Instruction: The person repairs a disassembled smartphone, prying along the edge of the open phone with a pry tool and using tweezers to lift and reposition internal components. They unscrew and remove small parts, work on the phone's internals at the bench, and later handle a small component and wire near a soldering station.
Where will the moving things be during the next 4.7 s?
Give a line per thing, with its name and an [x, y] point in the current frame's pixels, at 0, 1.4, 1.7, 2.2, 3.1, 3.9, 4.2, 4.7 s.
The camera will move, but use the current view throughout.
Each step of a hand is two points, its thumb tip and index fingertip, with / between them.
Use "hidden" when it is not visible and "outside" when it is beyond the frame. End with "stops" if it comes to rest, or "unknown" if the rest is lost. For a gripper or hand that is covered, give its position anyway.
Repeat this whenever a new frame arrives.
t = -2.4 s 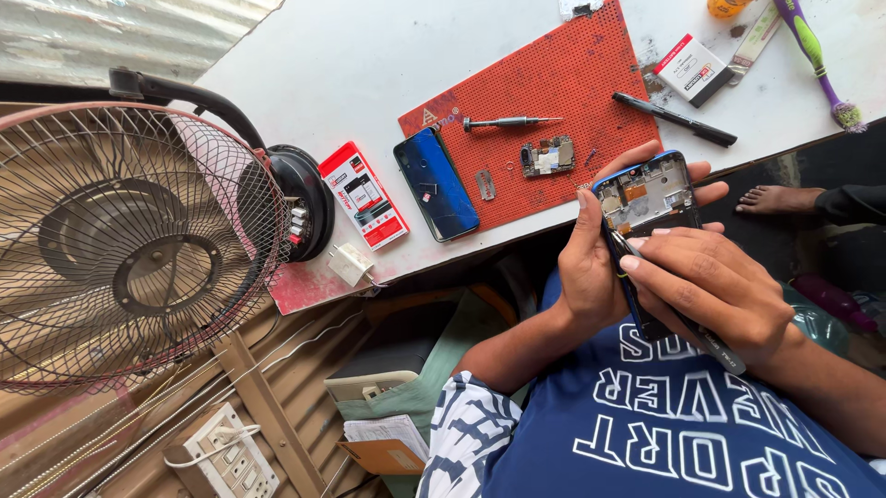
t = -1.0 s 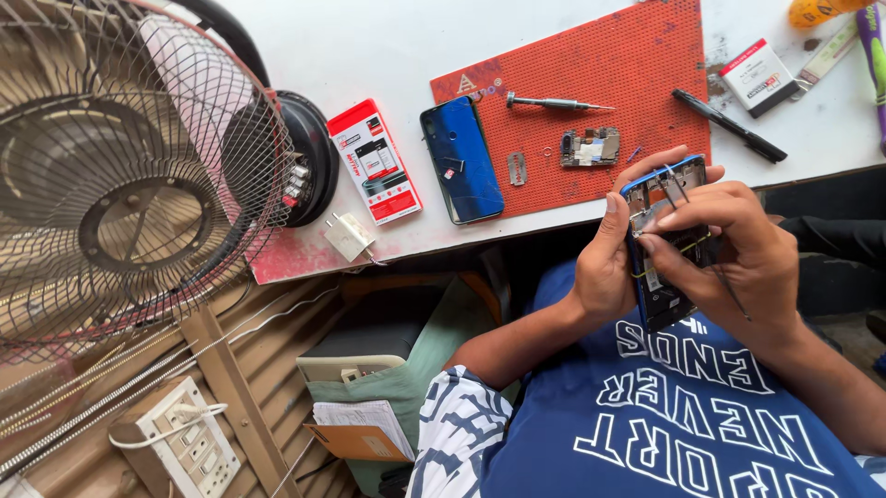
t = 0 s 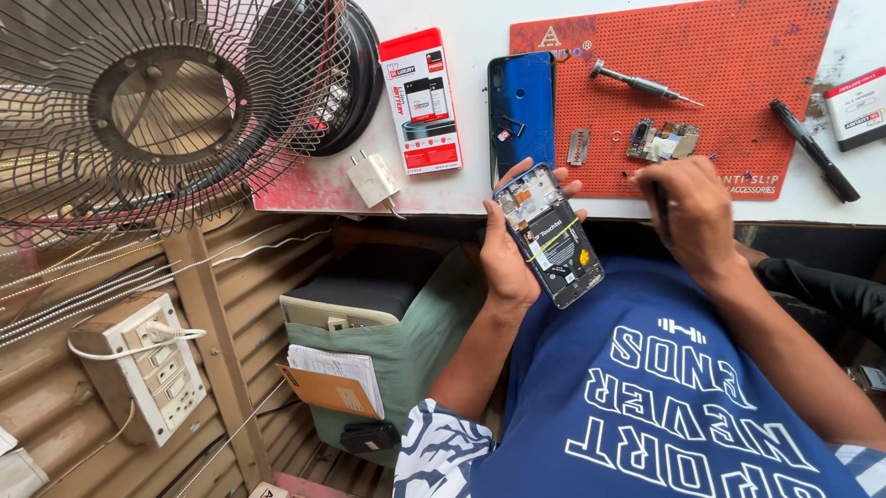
opened smartphone with exposed battery: [548, 235] [676, 251] [696, 257] [716, 252] [719, 242] [715, 278] [709, 285] [712, 268]
black metal tweezers: [662, 208] [707, 300] [729, 298] [738, 310] [738, 304] [767, 281] [754, 294] [762, 292]
left hand: [480, 199]/[529, 162] [622, 186]/[696, 159] [645, 181]/[725, 163] [652, 182]/[734, 166] [657, 176]/[740, 161] [684, 190]/[758, 175] [678, 194]/[750, 176] [682, 215]/[738, 182]
right hand: [644, 181]/[643, 173] [663, 280]/[662, 256] [677, 273]/[684, 248] [684, 279]/[695, 254] [688, 275]/[701, 251] [720, 265]/[731, 240] [703, 273]/[723, 248] [705, 267]/[738, 257]

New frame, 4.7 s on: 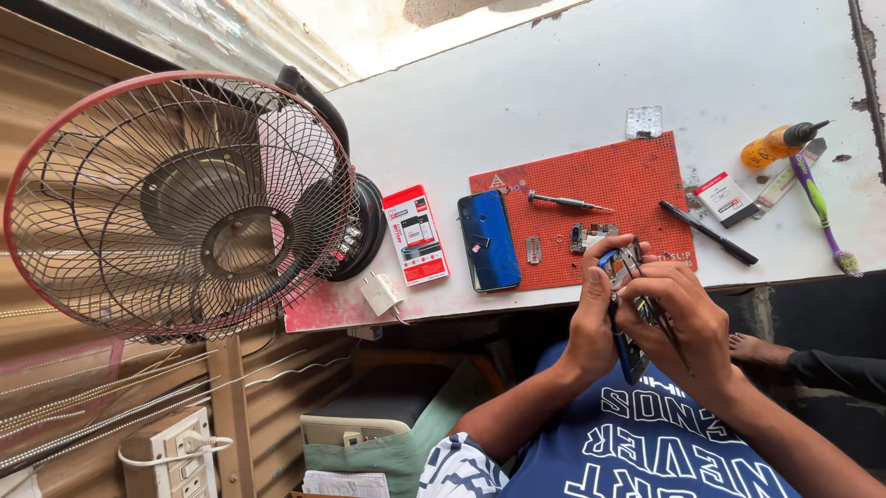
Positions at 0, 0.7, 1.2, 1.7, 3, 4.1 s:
opened smartphone with exposed battery: [627, 304] [528, 297] [492, 311] [495, 305] [512, 300] [639, 376]
black metal tweezers: [660, 313] [650, 269] [567, 269] [590, 268] [619, 266] [768, 382]
left hand: [588, 266]/[624, 240] [469, 266]/[505, 237] [434, 291]/[462, 260] [438, 283]/[467, 255] [451, 275]/[489, 249] [641, 294]/[693, 329]
right hand: [618, 302]/[631, 287] [623, 268]/[628, 257] [553, 265]/[544, 251] [569, 259]/[565, 251] [596, 257]/[595, 257] [714, 366]/[706, 347]

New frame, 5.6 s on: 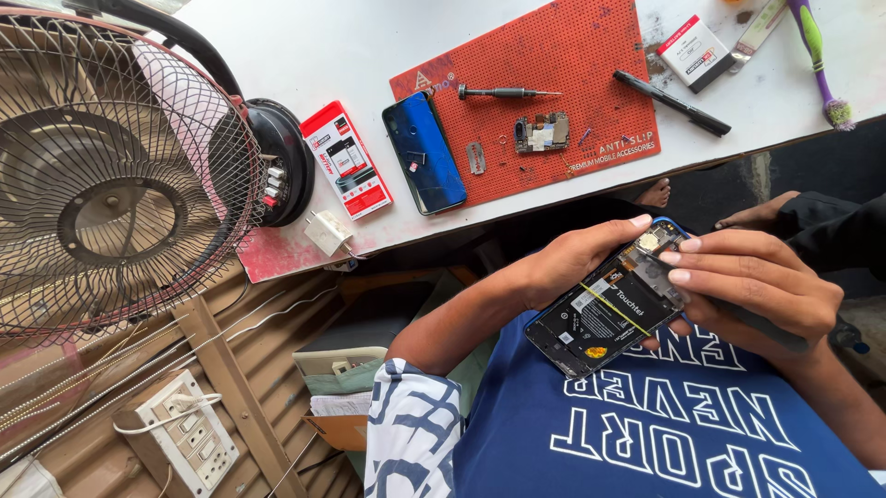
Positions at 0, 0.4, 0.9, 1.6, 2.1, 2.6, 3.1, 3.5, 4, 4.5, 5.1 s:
opened smartphone with exposed battery: [612, 302] [610, 301] [606, 297] [604, 266] [599, 288] [600, 294] stops
black metal tweezers: [734, 307] [731, 306] [722, 297] [707, 262] [706, 290] [707, 296] [715, 301] [712, 301] [701, 307] [708, 306] [704, 300]
left hand: [640, 217]/[687, 271] [637, 215]/[687, 269] [631, 212]/[682, 264] [624, 184]/[662, 215] [620, 208]/[664, 252] [629, 211]/[677, 253] [631, 214]/[676, 257] [636, 213]/[678, 255] [631, 216]/[670, 256] [630, 217]/[675, 266] [629, 213]/[669, 258]
right hand: [674, 289]/[678, 268] [674, 289]/[678, 266] [669, 280]/[671, 258] [666, 259]/[661, 231] [668, 285]/[668, 257] [665, 292]/[666, 265] [663, 301]/[669, 273] [663, 297]/[672, 273] [653, 298]/[663, 281] [657, 293]/[674, 277] [653, 292]/[669, 272]

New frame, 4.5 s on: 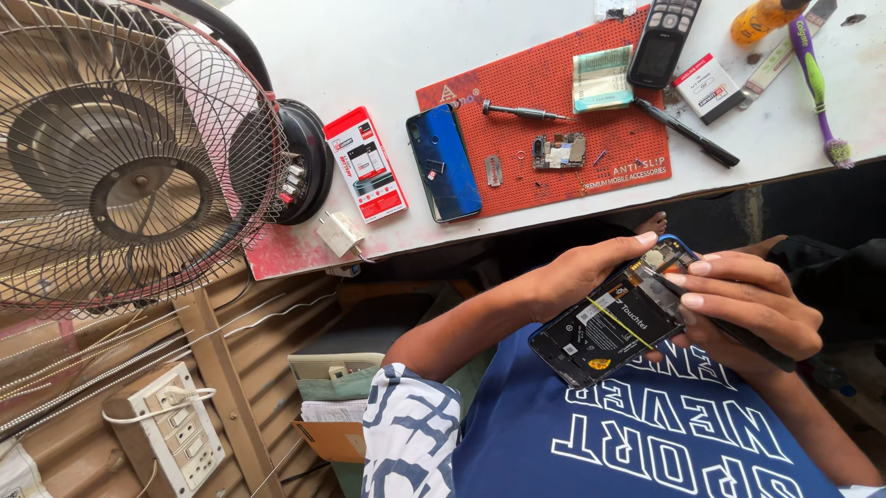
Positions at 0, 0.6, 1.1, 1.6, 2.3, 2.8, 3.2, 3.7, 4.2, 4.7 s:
opened smartphone with exposed battery: [615, 314] [615, 310] [625, 307] [618, 306] [634, 305] [634, 308] [582, 248] [427, 160] [434, 161] [437, 168]
black metal tweezers: [720, 324] [716, 318] [793, 298] [754, 323] [779, 322] [805, 328] [745, 254] [740, 237] [819, 235] outside
small flex cable component: hidden hidden hidden hidden hidden hidden [686, 238] [659, 220] [701, 201] [878, 289]
left hand: [646, 233]/[686, 285] [644, 231]/[680, 277] [654, 217]/[708, 266] [659, 198]/[716, 267] [680, 193]/[738, 269] [682, 199]/[737, 268] [587, 188]/[628, 206] [398, 111]/[407, 112] [410, 120]/[401, 130] [797, 279]/[816, 244]
right hand: [670, 309]/[687, 294] [665, 308]/[683, 288] [713, 307]/[737, 264] [709, 317]/[710, 289] [728, 315]/[725, 290] [740, 319]/[751, 295] [753, 267]/[761, 255] [735, 237]/[753, 231] [796, 232]/[797, 224] outside

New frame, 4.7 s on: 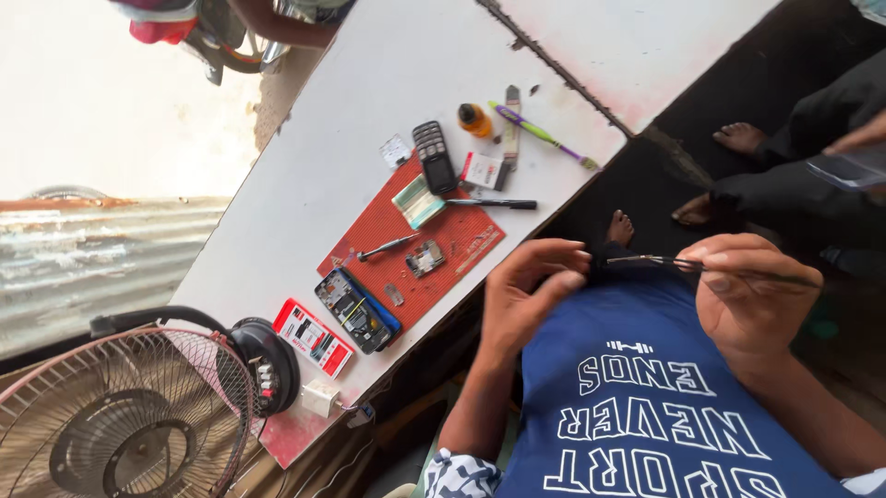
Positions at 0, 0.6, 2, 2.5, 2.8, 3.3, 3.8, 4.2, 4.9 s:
black metal tweezers: [727, 270] outside outside outside outside outside outside outside outside
small flex cable component: [626, 259] outside outside outside outside outside outside outside outside
left hand: [575, 280]/[573, 248] outside outside outside outside outside outside outside outside
right hand: [704, 277]/[709, 263] outside outside outside outside outside outside outside outside

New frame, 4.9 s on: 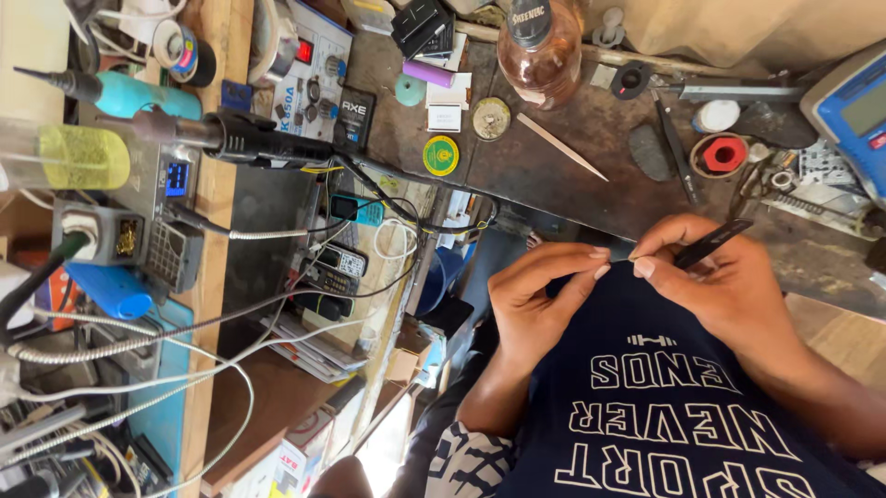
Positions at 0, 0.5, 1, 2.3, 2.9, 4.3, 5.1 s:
black metal tweezers: [695, 249] [709, 237] [733, 229] [754, 233] [752, 239] [730, 245] [676, 203]
small flex cable component: [617, 259] [628, 249] [650, 244] [652, 242] [652, 243] [633, 245] [574, 183]
left hand: [600, 268]/[597, 253] [613, 257]/[606, 239] [634, 254]/[629, 241] [621, 249]/[630, 248] [621, 252]/[628, 243] [619, 260]/[612, 237] [571, 187]/[566, 175]
right hand: [645, 269]/[641, 259] [657, 257]/[655, 248] [678, 250]/[675, 239] [686, 246]/[691, 234] [683, 249]/[690, 238] [672, 253]/[675, 235] [667, 215]/[667, 177]

